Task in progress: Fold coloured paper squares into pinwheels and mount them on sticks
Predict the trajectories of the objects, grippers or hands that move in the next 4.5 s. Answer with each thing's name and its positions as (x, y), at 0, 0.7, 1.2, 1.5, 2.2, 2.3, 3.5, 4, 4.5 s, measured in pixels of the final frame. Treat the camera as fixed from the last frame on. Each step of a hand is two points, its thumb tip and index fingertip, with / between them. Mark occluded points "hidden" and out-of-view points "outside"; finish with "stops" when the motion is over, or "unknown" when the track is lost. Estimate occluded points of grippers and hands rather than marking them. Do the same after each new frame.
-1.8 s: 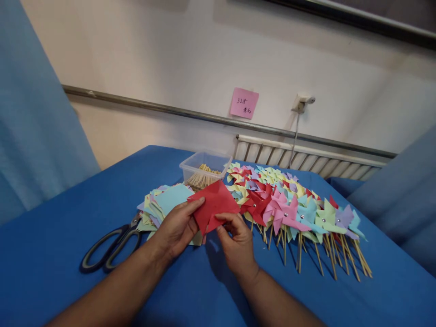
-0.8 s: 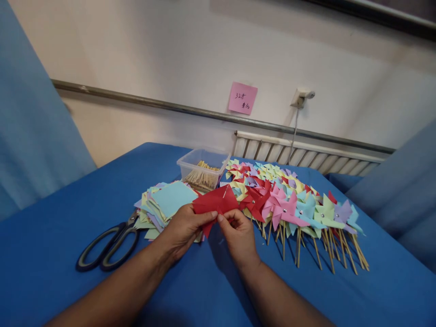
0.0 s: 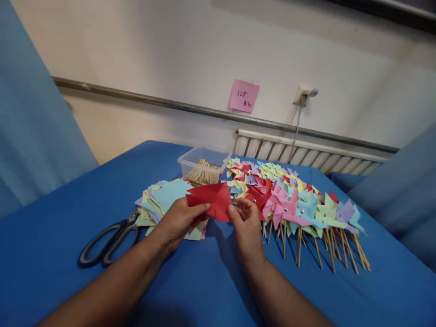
red paper pinwheel: (212, 202) (222, 214) (220, 209) (202, 195) (216, 204) (217, 204) (218, 204) (218, 204) (216, 208)
left hand: (215, 206)/(214, 205) (224, 215)/(222, 208) (221, 209)/(219, 210) (203, 196)/(196, 202) (218, 209)/(210, 216) (219, 209)/(212, 217) (222, 211)/(218, 218) (223, 211)/(219, 217) (218, 214)/(214, 218)
right hand: (230, 206)/(238, 201) (226, 211)/(231, 205) (227, 210)/(232, 204) (218, 221)/(224, 211) (221, 214)/(223, 220) (222, 213)/(225, 221) (223, 211)/(226, 221) (223, 211)/(226, 221) (233, 207)/(234, 203)

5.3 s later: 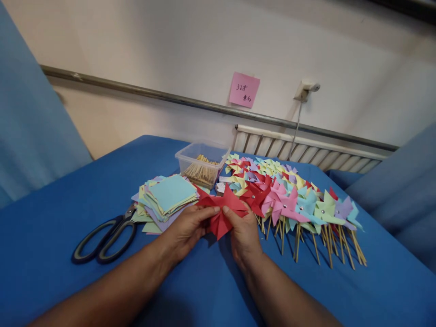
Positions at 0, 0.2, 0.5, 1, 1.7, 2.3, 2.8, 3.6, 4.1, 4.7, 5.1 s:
red paper pinwheel: (222, 210) (222, 209) (220, 210) (207, 197) (216, 202) (218, 203) (219, 203) (216, 201) (215, 222) (224, 210) (220, 211)
left hand: (223, 209)/(223, 208) (224, 209)/(225, 208) (223, 209)/(224, 205) (205, 198)/(205, 192) (215, 204)/(213, 208) (219, 206)/(218, 206) (219, 206)/(217, 208) (218, 204)/(219, 205) (220, 224)/(220, 222) (226, 211)/(226, 206) (224, 209)/(224, 203)
right hand: (225, 207)/(230, 199) (225, 206)/(231, 198) (223, 208)/(229, 199) (217, 220)/(219, 211) (219, 209)/(220, 217) (220, 209)/(223, 217) (221, 208)/(224, 218) (230, 204)/(233, 202) (216, 217)/(219, 209) (228, 204)/(233, 201) (225, 206)/(232, 201)

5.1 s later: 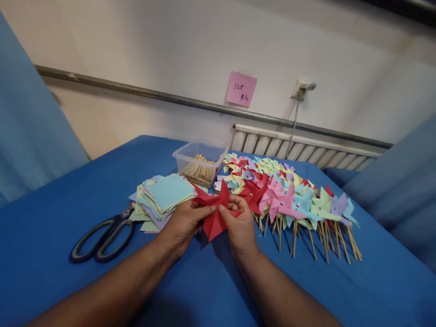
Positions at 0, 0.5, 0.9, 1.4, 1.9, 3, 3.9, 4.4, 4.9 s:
red paper pinwheel: (217, 209) (204, 195) (210, 199) (213, 201) (214, 201) (216, 204) (198, 191) (201, 191) (204, 192)
left hand: (221, 207)/(222, 201) (202, 197)/(203, 191) (212, 202)/(211, 200) (217, 205)/(213, 201) (217, 205)/(213, 203) (222, 210)/(219, 204) (200, 192)/(199, 188) (203, 193)/(201, 192) (205, 194)/(203, 193)
right hand: (221, 204)/(229, 199) (209, 221)/(208, 208) (214, 209)/(216, 215) (217, 205)/(222, 214) (218, 205)/(222, 214) (219, 205)/(225, 200) (218, 208)/(215, 203) (224, 199)/(220, 198) (222, 197)/(220, 196)

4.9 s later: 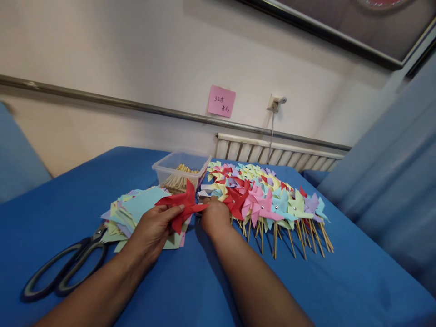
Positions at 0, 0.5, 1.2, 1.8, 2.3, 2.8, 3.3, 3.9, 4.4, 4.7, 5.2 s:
right hand: (206, 208)/(204, 207) (209, 203)/(208, 203) (193, 236)/(195, 238) (200, 224)/(200, 229) (203, 230)/(201, 231) (201, 235)/(199, 235) (199, 238)/(195, 241) (206, 228)/(203, 229) (194, 239)/(193, 241) (199, 232)/(196, 233) (187, 237)/(187, 234)

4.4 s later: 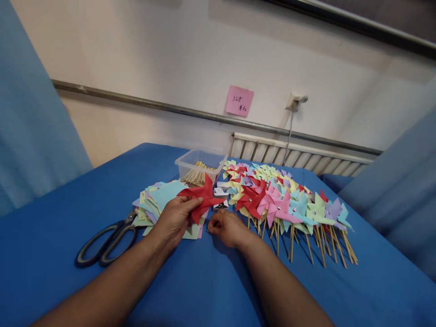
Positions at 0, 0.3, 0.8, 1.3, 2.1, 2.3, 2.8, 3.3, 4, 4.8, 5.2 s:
right hand: (211, 230)/(209, 232) (216, 224)/(212, 224) (205, 227)/(204, 224) (209, 223)/(208, 222) (218, 221)/(214, 220) (218, 221)/(214, 220) (213, 227)/(208, 228) (222, 223)/(216, 222) (214, 226)/(213, 227) (225, 220)/(219, 216) (218, 222)/(216, 222)

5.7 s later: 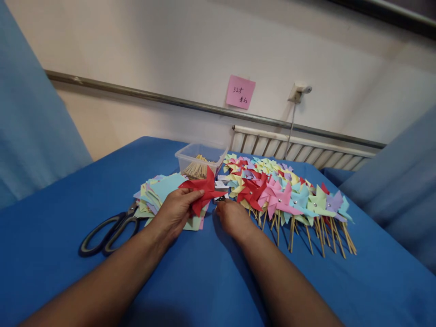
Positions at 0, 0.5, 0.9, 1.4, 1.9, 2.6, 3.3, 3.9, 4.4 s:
right hand: (219, 211)/(217, 213) (215, 226)/(210, 228) (221, 218)/(215, 218) (218, 217)/(213, 218) (222, 217)/(219, 219) (221, 219)/(220, 220) (227, 213)/(224, 214) (220, 221)/(218, 222) (223, 220)/(222, 221)

